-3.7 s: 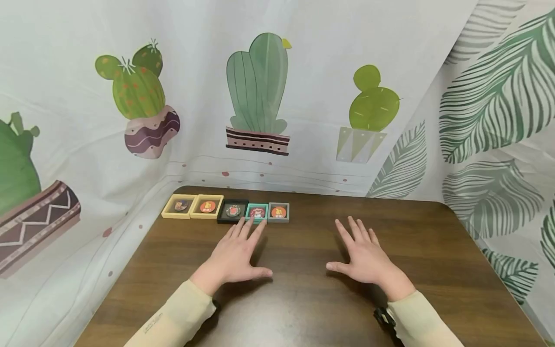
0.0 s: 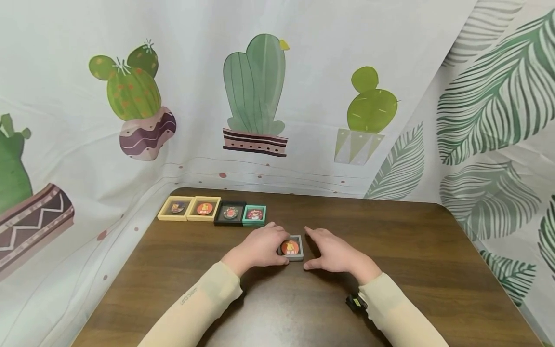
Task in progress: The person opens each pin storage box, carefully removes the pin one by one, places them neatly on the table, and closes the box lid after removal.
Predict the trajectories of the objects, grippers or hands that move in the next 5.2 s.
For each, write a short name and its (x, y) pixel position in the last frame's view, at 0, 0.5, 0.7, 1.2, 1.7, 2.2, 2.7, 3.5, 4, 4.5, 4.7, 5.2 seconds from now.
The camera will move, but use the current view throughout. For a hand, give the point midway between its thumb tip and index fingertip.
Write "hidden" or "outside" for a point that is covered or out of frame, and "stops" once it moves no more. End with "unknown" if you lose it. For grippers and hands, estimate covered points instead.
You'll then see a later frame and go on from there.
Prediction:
gray pin storage box: (291, 248) (296, 261) (297, 265) (297, 274) stops
round orange pin: (290, 248) (295, 260) (296, 264) (296, 273) (296, 275) (296, 278) stops
left hand: (282, 250) (286, 262) (288, 266) (287, 272) (281, 278) (280, 283) (279, 282) (281, 283) (283, 285) (284, 281) (286, 275) (288, 271)
right hand: (299, 244) (301, 259) (300, 262) (299, 272) (298, 274) (299, 281) (299, 283) (299, 281) (297, 277) (298, 269) (300, 268) (302, 261)

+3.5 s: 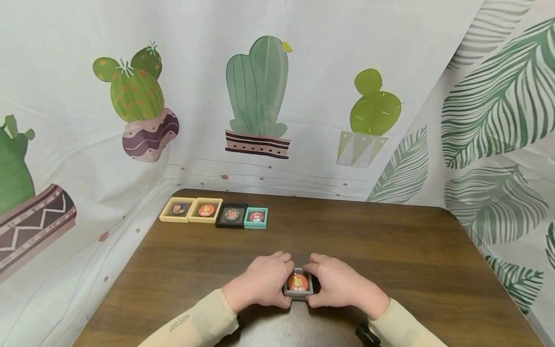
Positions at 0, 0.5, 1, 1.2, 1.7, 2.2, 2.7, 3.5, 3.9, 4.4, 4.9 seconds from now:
left hand: (282, 286) (285, 288) (286, 284) (288, 278) (289, 274) stops
right hand: (300, 284) (299, 280) (300, 272) (302, 271) (304, 264) (304, 261) (303, 249) (295, 273) (292, 281) stops

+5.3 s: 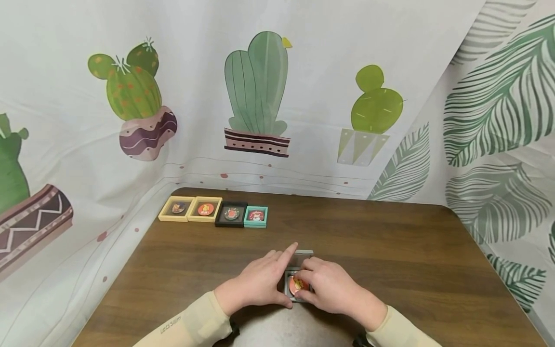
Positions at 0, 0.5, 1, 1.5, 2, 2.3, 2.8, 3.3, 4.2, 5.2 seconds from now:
round orange pin: (297, 285) (297, 285) (297, 286) (298, 287) (298, 288) (300, 288) (301, 288) (314, 280) (350, 245) (400, 234)
right hand: (291, 286) (291, 287) (291, 288) (291, 288) (292, 288) (292, 287) (295, 288) (306, 281) (340, 244) (390, 233)

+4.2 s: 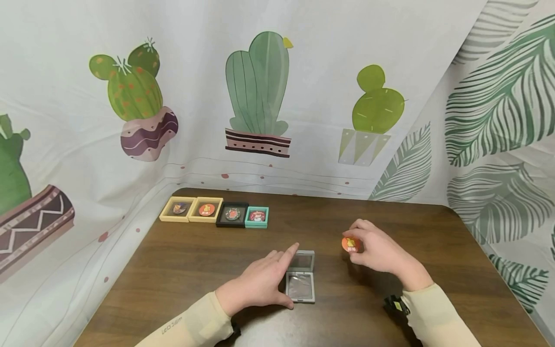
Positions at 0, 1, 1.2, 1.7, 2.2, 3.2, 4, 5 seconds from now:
round orange pin: (351, 245) (401, 234) (408, 233) (423, 229) (435, 224) (440, 219) (441, 219) (436, 222)
right hand: (341, 244) (392, 234) (398, 232) (414, 228) (427, 223) (436, 218) stops

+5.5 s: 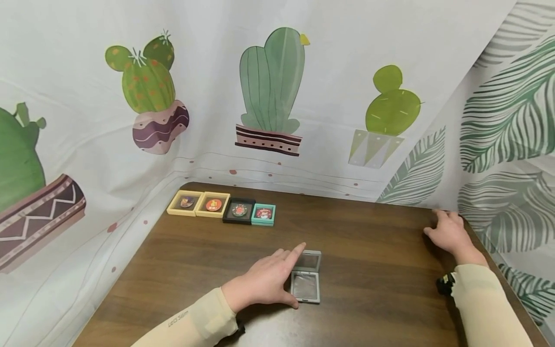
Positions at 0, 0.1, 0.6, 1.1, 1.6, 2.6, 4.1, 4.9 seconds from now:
left hand: (296, 273) (296, 273) (297, 273) (297, 273) (297, 272) (299, 273) (295, 286) (296, 282)
right hand: (423, 219) (416, 218) (381, 216) (356, 225) (327, 241) (311, 255) (304, 282) (303, 283)

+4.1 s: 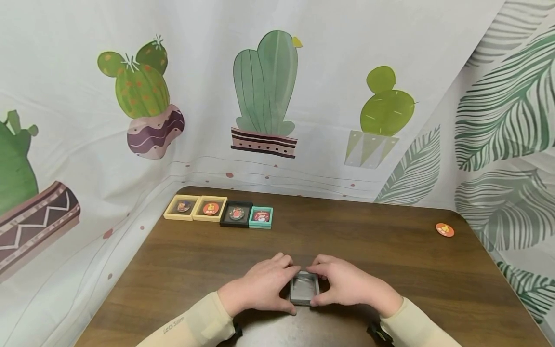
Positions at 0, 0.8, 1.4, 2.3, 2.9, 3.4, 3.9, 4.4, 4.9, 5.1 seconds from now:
left hand: (293, 289) (294, 285) (294, 286) (294, 287) (294, 283) (280, 238) (261, 213) stops

